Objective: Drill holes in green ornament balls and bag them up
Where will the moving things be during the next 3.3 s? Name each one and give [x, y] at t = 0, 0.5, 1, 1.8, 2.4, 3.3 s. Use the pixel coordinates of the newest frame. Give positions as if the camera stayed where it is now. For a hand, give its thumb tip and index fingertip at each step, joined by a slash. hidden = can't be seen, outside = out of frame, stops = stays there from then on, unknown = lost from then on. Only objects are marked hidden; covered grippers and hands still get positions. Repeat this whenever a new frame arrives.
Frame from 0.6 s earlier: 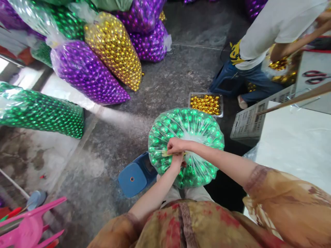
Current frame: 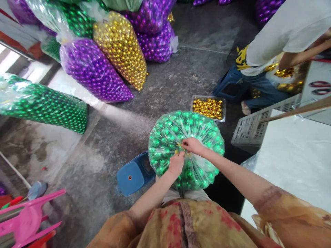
thin yellow tie strip: [179, 147] [186, 152] [190, 149] [187, 150] [186, 140] [181, 148]
left hand: [185, 157]/[185, 155] [187, 151]/[183, 155] [187, 156]/[184, 161] [180, 144]/[179, 153] [185, 146]/[183, 146] [187, 147]/[185, 150]
right hand: [182, 145]/[184, 147] [187, 154]/[189, 155] [195, 140]/[195, 143] [197, 126]/[201, 134] [183, 127]/[187, 133] [193, 145]/[192, 150]

